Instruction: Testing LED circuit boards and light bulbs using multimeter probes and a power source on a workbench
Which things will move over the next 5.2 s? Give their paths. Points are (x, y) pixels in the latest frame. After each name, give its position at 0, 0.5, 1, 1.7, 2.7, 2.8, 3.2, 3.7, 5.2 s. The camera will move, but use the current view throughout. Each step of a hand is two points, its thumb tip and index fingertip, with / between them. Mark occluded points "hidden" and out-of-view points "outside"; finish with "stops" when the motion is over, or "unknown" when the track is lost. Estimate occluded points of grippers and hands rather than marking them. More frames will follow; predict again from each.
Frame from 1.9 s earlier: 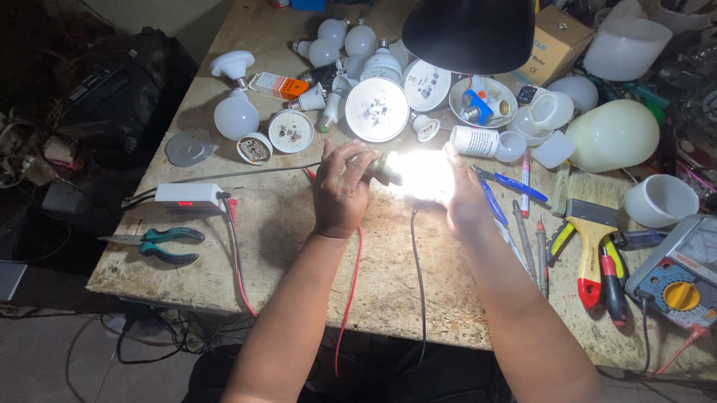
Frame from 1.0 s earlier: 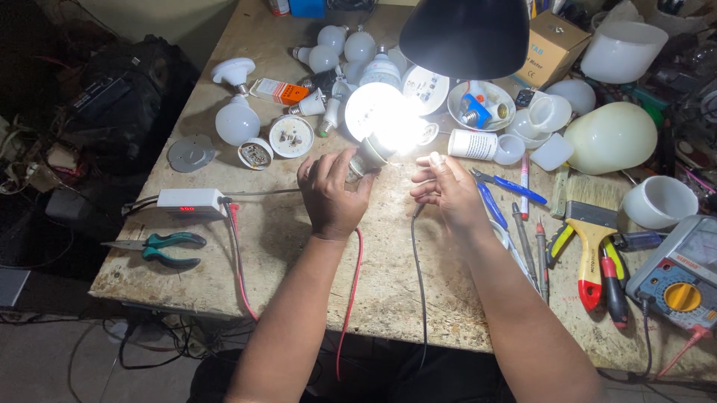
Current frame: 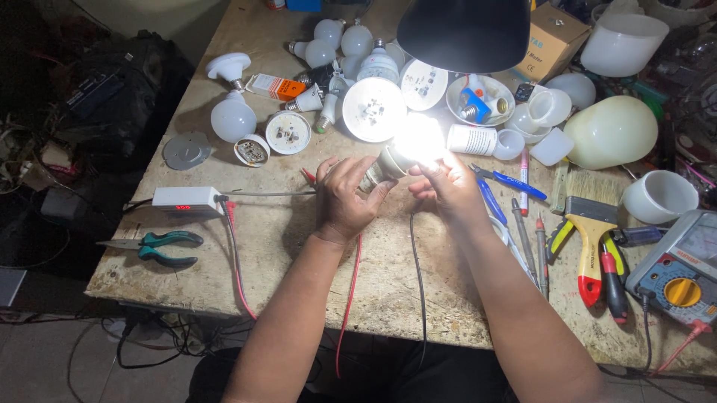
small spiral fluorescent bulb: (413, 146) (418, 159) (411, 176) (410, 174) (408, 178) (409, 181) (420, 179) (411, 181) (413, 184)
cream lamp socket with cord: (374, 174) (377, 171) (359, 161) (359, 157) (364, 159) (365, 160) stops
left hand: (393, 186)/(378, 160) (384, 186)/(376, 160) (354, 160)/(360, 153) (365, 166)/(344, 130) (366, 158)/(352, 136) (366, 159)/(352, 136) (374, 168)/(359, 139) (372, 164)/(359, 139) (378, 168)/(363, 139)
right hand: (419, 159)/(420, 158) (417, 168)/(423, 149) (389, 197)/(408, 157) (393, 193)/(416, 157) (399, 195)/(410, 164) (399, 196)/(412, 164) (405, 181)/(411, 167) (395, 203)/(411, 171) (430, 166)/(415, 166)

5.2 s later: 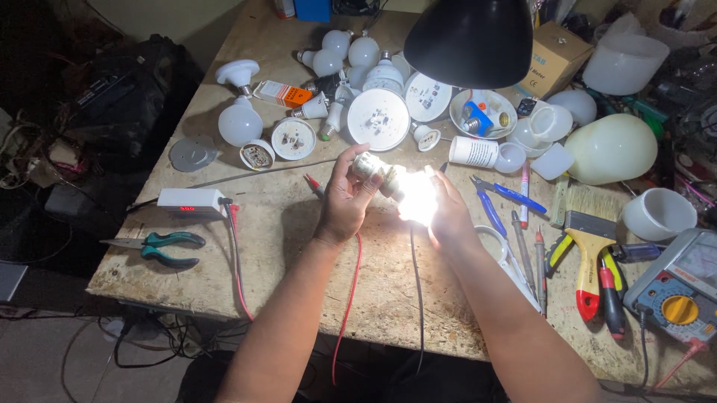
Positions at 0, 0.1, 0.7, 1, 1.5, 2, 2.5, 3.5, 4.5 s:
small spiral fluorescent bulb: (413, 193) (413, 192) (404, 173) (402, 173) (401, 176) (408, 187) (409, 181) (410, 177) (484, 170)
cream lamp socket with cord: (372, 169) (371, 169) (352, 159) (350, 160) (349, 160) (366, 166) (361, 164) (344, 163) (384, 185)
left hand: (379, 176)/(365, 147) (379, 175)/(365, 146) (354, 159)/(334, 136) (352, 157)/(331, 136) (351, 158)/(336, 136) (371, 168)/(357, 144) (366, 165)/(350, 140) (341, 151)/(332, 158) (391, 187)/(369, 173)
right hand: (431, 176)/(416, 175) (430, 175)/(417, 170) (440, 172)/(429, 161) (433, 174)/(424, 158) (430, 172)/(423, 156) (389, 206)/(405, 168) (399, 194)/(412, 164) (415, 194)/(407, 175) (470, 188)/(498, 163)

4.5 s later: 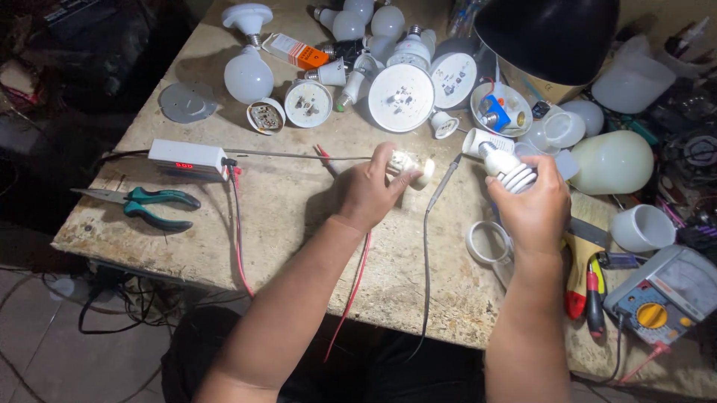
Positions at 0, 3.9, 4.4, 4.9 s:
small spiral fluorescent bulb: (507, 168) hidden (473, 215) (473, 215)
cream lamp socket with cord: (409, 169) hidden (389, 164) (389, 164)
left hand: (418, 172)/(393, 155) (593, 390)/(601, 336) outside outside
right hand: (490, 184)/(522, 163) outside unknown

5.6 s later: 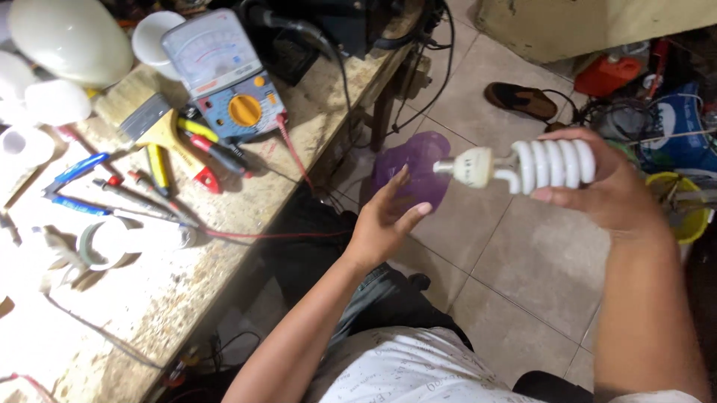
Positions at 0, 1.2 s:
large spiral fluorescent bulb: (522, 167) outside
left hand: (425, 208)/(405, 167) outside
right hand: (540, 198)/(546, 145) (57, 307)/(19, 245)

